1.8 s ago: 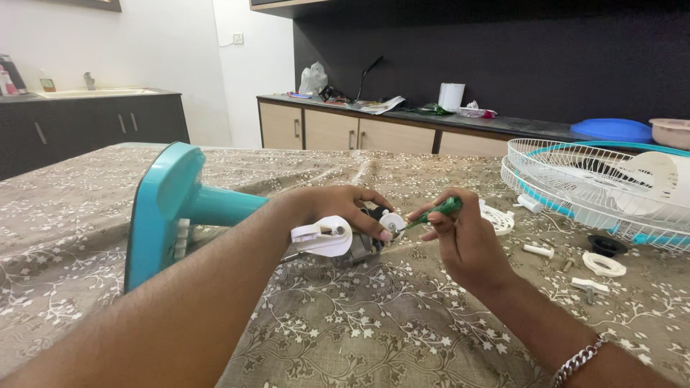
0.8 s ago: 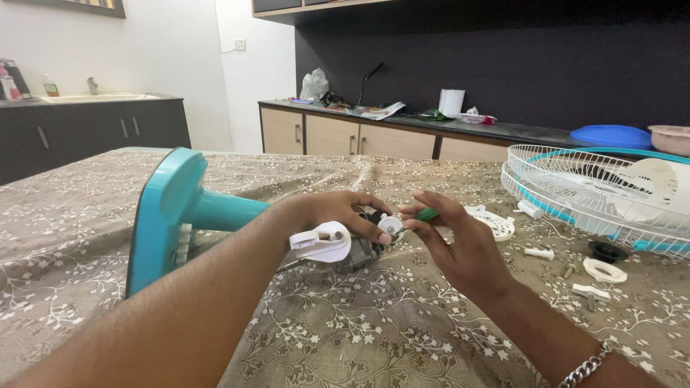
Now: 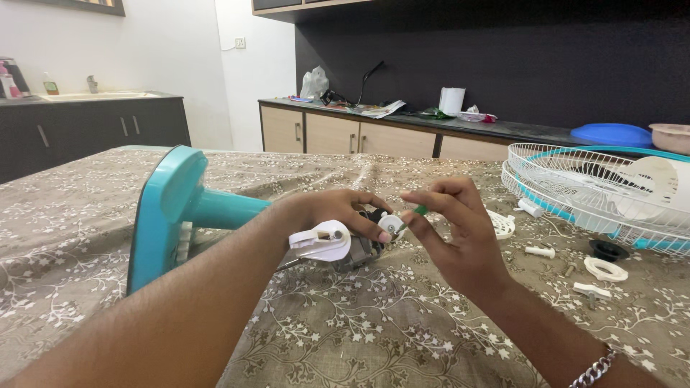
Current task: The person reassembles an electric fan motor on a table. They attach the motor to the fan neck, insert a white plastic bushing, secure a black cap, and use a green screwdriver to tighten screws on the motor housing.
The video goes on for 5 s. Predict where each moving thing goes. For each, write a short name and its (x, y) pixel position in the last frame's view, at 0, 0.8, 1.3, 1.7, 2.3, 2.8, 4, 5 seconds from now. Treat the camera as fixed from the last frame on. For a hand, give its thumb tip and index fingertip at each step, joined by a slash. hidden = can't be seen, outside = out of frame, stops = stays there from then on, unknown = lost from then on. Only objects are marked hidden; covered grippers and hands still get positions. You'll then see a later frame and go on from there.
right hand: (412, 222)/(406, 198) (403, 231)/(400, 201) (409, 232)/(404, 203) (412, 226)/(408, 200) (408, 225)/(403, 194) (418, 221)/(409, 190) (412, 233)/(414, 191) (427, 217)/(434, 181)

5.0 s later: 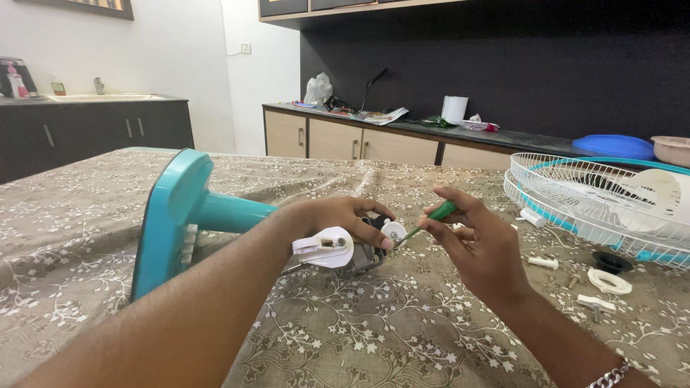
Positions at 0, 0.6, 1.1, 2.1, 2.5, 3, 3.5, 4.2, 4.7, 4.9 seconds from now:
green screwdriver: (428, 221) (424, 220) (418, 232) (415, 237) (455, 217) (454, 259) (455, 259) (466, 275) stops
white plastic neck bracket: (326, 248) (326, 249) (322, 250) (322, 252) (307, 269) (309, 262) (302, 269) (295, 277) (307, 249) (307, 249)
left hand: (385, 247)/(391, 223) (387, 247)/(390, 223) (385, 251)/(390, 223) (383, 252)/(387, 221) (372, 265)/(394, 223) (362, 286)/(415, 247) (390, 285)/(405, 216) (347, 265)/(360, 272) (295, 232)/(315, 250) (291, 224)/(306, 238)
right hand: (429, 226)/(437, 191) (423, 232)/(430, 194) (417, 245)/(413, 218) (408, 250)/(411, 226) (444, 221)/(454, 192) (457, 270)/(461, 258) (436, 256)/(442, 236) (390, 289)/(392, 238) (391, 286)/(403, 241) (387, 288)/(402, 242)

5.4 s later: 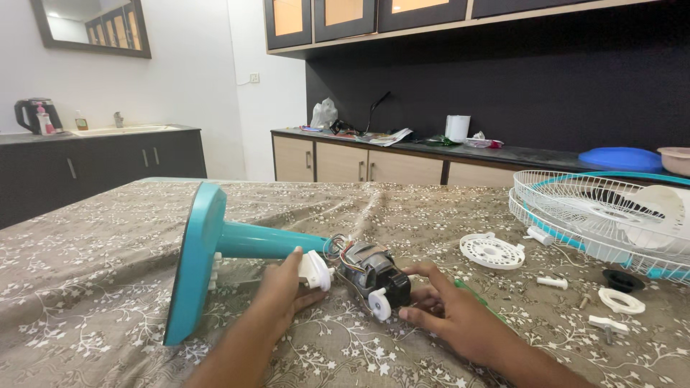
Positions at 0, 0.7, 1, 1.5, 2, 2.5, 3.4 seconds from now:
white plastic neck bracket: (313, 271) (302, 288) (303, 299) stops
left hand: (299, 250)/(308, 261) (300, 251)/(299, 257) (329, 267)/(310, 261) (299, 247)/(304, 260) (313, 264)/(313, 258) (298, 251)/(303, 252) (307, 255)/(301, 254)
right hand: (404, 312)/(404, 272) (400, 316)/(409, 266) (402, 314)/(402, 280) (422, 282)/(419, 281) (409, 287)/(409, 283) (392, 319)/(403, 279) (401, 297)/(408, 274)

